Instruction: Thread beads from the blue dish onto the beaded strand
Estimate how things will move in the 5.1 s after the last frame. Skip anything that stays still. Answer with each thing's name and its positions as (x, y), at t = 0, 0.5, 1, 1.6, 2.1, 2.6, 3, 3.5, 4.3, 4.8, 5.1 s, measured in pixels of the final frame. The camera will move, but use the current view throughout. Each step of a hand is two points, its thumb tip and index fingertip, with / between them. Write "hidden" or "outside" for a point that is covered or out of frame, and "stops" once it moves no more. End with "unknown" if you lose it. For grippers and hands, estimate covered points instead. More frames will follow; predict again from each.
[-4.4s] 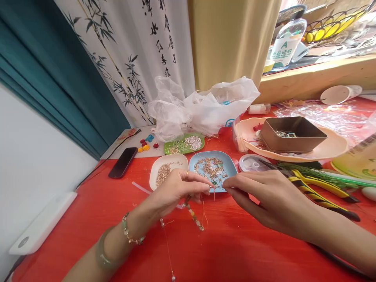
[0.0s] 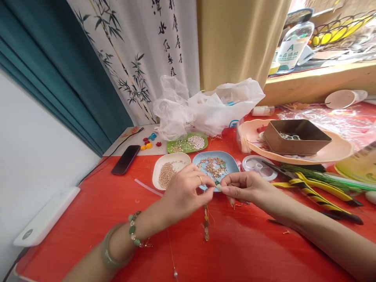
multicolored beaded strand: (206, 215) (207, 217) (206, 217) (205, 212) (206, 214) (206, 214) (207, 214) (248, 204) (255, 218) (204, 204) (198, 201)
left hand: (211, 187)/(217, 189) (209, 188)/(213, 193) (209, 187)/(214, 194) (213, 183)/(213, 185) (212, 184)/(217, 187) (203, 176)/(206, 183) (204, 177)/(206, 181) (212, 181)/(215, 184) (258, 190)/(253, 185) (222, 179)/(224, 183) (217, 175)/(218, 180)
right hand: (219, 191)/(225, 196) (218, 191)/(224, 198) (221, 192)/(221, 196) (223, 182)/(220, 184) (223, 185)/(223, 181) (228, 174)/(226, 174) (250, 152)/(245, 146) (260, 150)/(250, 147) (293, 129)/(290, 118) (276, 133)/(281, 125) (279, 131)/(283, 128)

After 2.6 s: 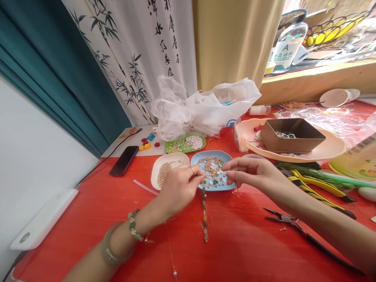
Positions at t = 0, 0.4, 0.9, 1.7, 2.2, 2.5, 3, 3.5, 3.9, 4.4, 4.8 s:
multicolored beaded strand: (204, 212) (205, 213) (245, 202) (251, 215) (202, 203) (196, 201) (194, 192) (203, 191) (198, 196) stops
left hand: (201, 176)/(204, 182) (202, 176)/(204, 181) (210, 180)/(213, 183) (255, 188)/(250, 183) (219, 178)/(221, 182) (215, 175)/(216, 179) (205, 171)/(209, 173) (209, 173)/(210, 176) (209, 177)/(211, 180) stops
right hand: (226, 173)/(223, 173) (247, 151)/(241, 145) (256, 149)/(246, 146) (287, 127)/(284, 117) (272, 132)/(276, 124) (274, 130)/(278, 127) (260, 141)/(262, 149) (252, 150)/(255, 157) (241, 174)/(242, 180) (244, 179)/(241, 184) (241, 180)/(238, 184)

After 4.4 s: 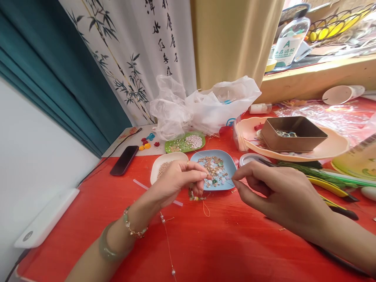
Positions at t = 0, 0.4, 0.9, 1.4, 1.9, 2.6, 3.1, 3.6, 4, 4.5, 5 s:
multicolored beaded strand: (193, 197) (194, 197) (194, 198) (194, 199) (193, 198) (194, 200) (193, 199) (198, 197) (200, 202) (201, 205) (205, 209)
left hand: (206, 175)/(208, 179) (207, 175)/(209, 180) (208, 178)/(210, 182) (208, 178)/(212, 181) (208, 177)/(214, 181) (211, 178)/(215, 177) (207, 182)/(213, 177) (206, 182)/(211, 166) (209, 181)/(206, 171) (211, 186)/(208, 177) (216, 193)/(212, 182)
right hand: (242, 178)/(239, 183) (239, 179)/(236, 184) (235, 175)/(237, 183) (233, 176)/(237, 183) (235, 176)/(235, 183) (226, 182)/(226, 189) (225, 179)/(227, 186) (225, 181)/(226, 187) (221, 184)/(222, 191) (219, 183)/(213, 191) (222, 193)/(225, 197)

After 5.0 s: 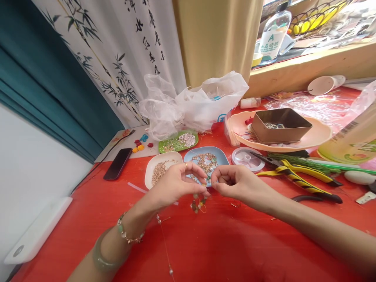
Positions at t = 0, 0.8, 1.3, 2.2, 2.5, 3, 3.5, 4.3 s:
multicolored beaded strand: (197, 206) (195, 202) (201, 198) (227, 187) (213, 190) (219, 192) (211, 187) (214, 188)
left hand: (208, 189)/(204, 179) (208, 182)/(205, 184) (198, 176)/(199, 181) (196, 176)/(192, 180) (198, 169)/(195, 176) (215, 184)/(217, 189) (211, 178)/(212, 184) (213, 180)/(212, 188)
right hand: (213, 188)/(217, 192) (212, 181)/(216, 186) (221, 159)/(220, 161) (246, 135)/(243, 134) (245, 140)/(243, 138) (234, 153)/(229, 146) (219, 161)/(218, 162) (220, 169)/(220, 173)

